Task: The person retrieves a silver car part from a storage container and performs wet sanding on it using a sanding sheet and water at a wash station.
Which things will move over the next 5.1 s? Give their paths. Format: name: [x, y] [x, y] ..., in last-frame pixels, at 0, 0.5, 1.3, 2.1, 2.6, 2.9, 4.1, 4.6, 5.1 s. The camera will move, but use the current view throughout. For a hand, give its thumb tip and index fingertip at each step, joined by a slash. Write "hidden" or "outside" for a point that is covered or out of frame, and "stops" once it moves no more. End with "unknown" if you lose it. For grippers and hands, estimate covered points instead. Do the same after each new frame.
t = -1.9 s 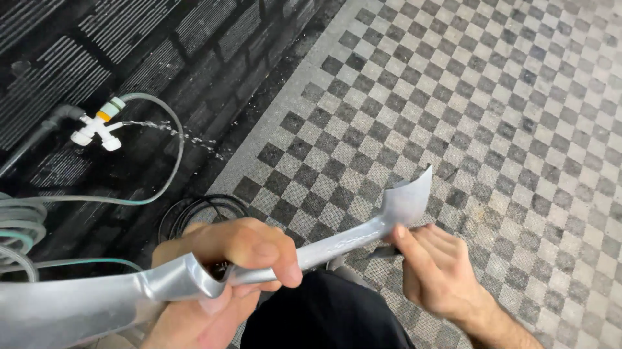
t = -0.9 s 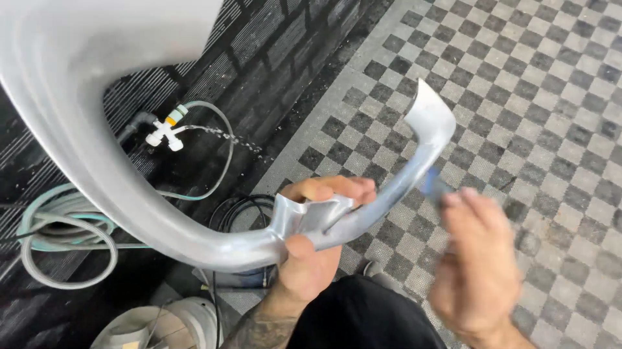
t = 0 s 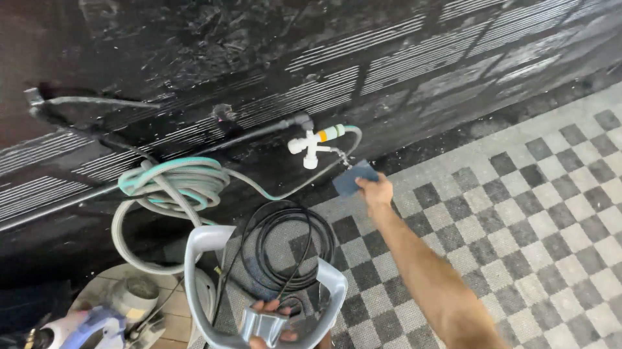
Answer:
silver curved car trim part: [262, 332] [279, 252] outside outside outside outside outside outside outside
blue-gray sanding sheet: [355, 178] [382, 164] outside outside outside outside outside outside outside
left hand: [250, 333]/[261, 303] [255, 242]/[286, 224] outside outside outside outside unknown
right hand: [358, 180]/[364, 175] [384, 175]/[387, 165] outside outside outside outside outside outside outside

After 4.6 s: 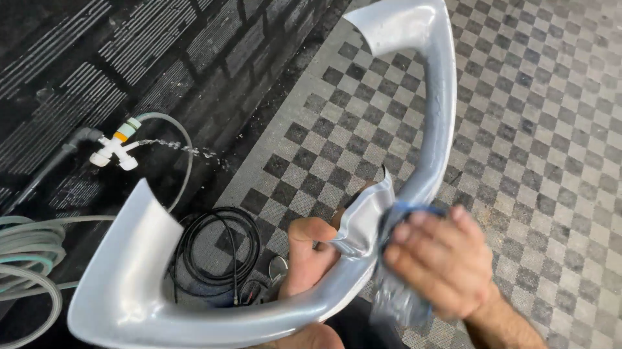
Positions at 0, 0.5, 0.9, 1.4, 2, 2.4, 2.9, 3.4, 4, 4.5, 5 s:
silver curved car trim part: [362, 247] [368, 258] [376, 250] [387, 252] [379, 274] [388, 261] [386, 270] [380, 260] [295, 221] [183, 243] [164, 216]
blue-gray sanding sheet: [406, 264] [398, 287] [403, 277] [439, 237] [432, 263] [446, 241] [448, 213] [413, 295] [314, 252] [191, 159] [172, 150]
left hand: [331, 295]/[340, 235] [332, 298]/[338, 252] [356, 276]/[348, 248] [337, 309]/[344, 251] [343, 288]/[385, 250] [371, 288]/[367, 254] [336, 341]/[350, 256] [356, 326]/[350, 247] [215, 264]/[255, 224] [140, 311]/[149, 303] [146, 282]/[144, 273]
right hand: [383, 272]/[382, 263] [383, 277]/[384, 273] [407, 248]/[410, 239] [432, 238]/[431, 224] [420, 233]/[420, 235] [433, 233]/[433, 215] [444, 206]/[436, 192] [427, 287]/[412, 263] [312, 246]/[302, 238] [184, 166]/[192, 164] [163, 143]/[167, 145]

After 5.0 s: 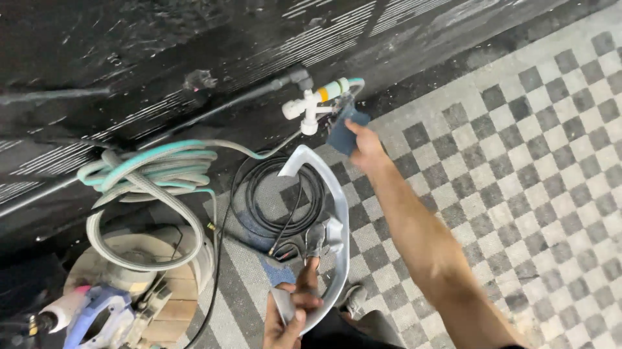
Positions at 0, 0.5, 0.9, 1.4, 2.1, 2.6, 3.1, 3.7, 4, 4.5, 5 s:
silver curved car trim part: [336, 238] [478, 233] outside outside outside outside outside outside hidden hidden hidden
blue-gray sanding sheet: [347, 132] [501, 230] outside outside outside outside outside outside outside outside outside
left hand: [302, 316]/[293, 290] [431, 324]/[435, 258] outside outside unknown
right hand: [347, 122]/[343, 120] [493, 225]/[477, 214] outside outside outside outside outside outside outside outside outside

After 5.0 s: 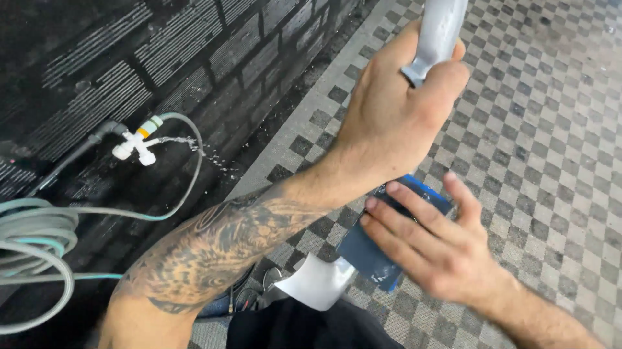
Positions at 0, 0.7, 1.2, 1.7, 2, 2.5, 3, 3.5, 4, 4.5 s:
silver curved car trim part: [426, 70] [413, 64] [414, 103] [419, 113] [427, 107] [417, 99] [420, 111] [427, 135] [426, 131] [427, 153]
blue-gray sanding sheet: [392, 233] [371, 252] [368, 276] [368, 255] [404, 212] [385, 242] [372, 274] [363, 275] [367, 261] [379, 264]
left hand: [460, 71]/[462, 74] [448, 63]/[446, 70] [425, 58]/[441, 54] [439, 57]/[454, 66] [451, 60]/[455, 90] [434, 48]/[449, 74] [437, 62]/[461, 57] [453, 85]/[467, 88] [453, 89]/[463, 94] [456, 124]/[460, 133]
right hand: [374, 247]/[356, 238] [363, 241]/[348, 235] [364, 261]/[345, 254] [355, 271]/[340, 259] [367, 237]/[356, 225] [374, 239]/[368, 226] [369, 266]/[359, 253] [358, 273]/[345, 256] [360, 250]/[349, 239] [373, 253]/[365, 243]

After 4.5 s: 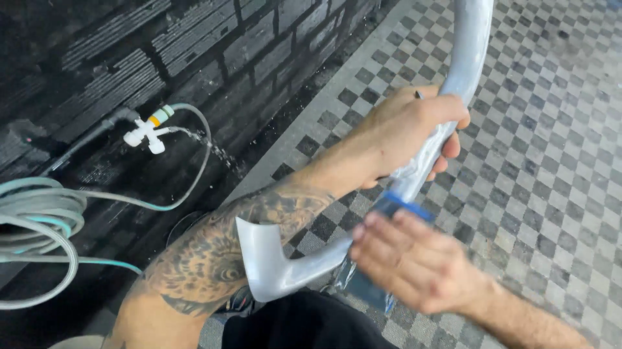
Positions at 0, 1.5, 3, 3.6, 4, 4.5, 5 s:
silver curved car trim part: [432, 145] [200, 148] [246, 5] [382, 48] [295, 41] [210, 46] [212, 42]
blue-gray sanding sheet: [379, 254] [312, 177] [306, 163] [367, 202] [338, 177] [317, 192] [318, 182]
left hand: [463, 116]/[466, 127] [183, 115]/[201, 108] [248, 2]/outside [408, 51]/[366, 14] [305, 37]/outside [201, 35]/outside [193, 32]/outside
right hand: [373, 243]/[366, 233] [318, 161]/[299, 164] [311, 176]/[294, 157] [353, 217]/[359, 181] [344, 205]/[342, 165] [315, 221]/[316, 173] [324, 214]/[315, 167]

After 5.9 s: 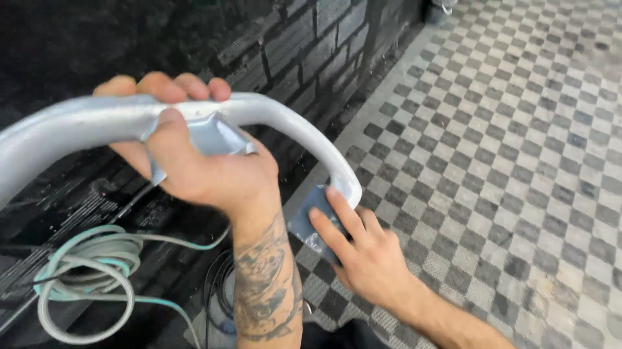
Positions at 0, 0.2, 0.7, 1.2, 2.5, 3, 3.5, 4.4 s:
silver curved car trim part: [194, 121] [196, 122] [202, 114] [232, 111] [276, 120] [256, 120] [332, 178] [328, 212]
blue-gray sanding sheet: [319, 223] [315, 211] [314, 223] [320, 236] [328, 245] [342, 253] [354, 260] [444, 182]
left hand: [182, 118]/[146, 94] [177, 121]/[132, 97] [192, 111]/[148, 76] [229, 96]/[210, 78] [272, 102]/[260, 71] [252, 100]/[239, 71] [342, 118]/[351, 131] [344, 172]/[352, 180]
right hand: [337, 251]/[312, 207] [339, 253]/[307, 202] [353, 236]/[311, 213] [361, 241]/[317, 224] [349, 243]/[321, 232] [361, 247]/[337, 241] [372, 233]/[339, 237] [446, 173]/[444, 155]

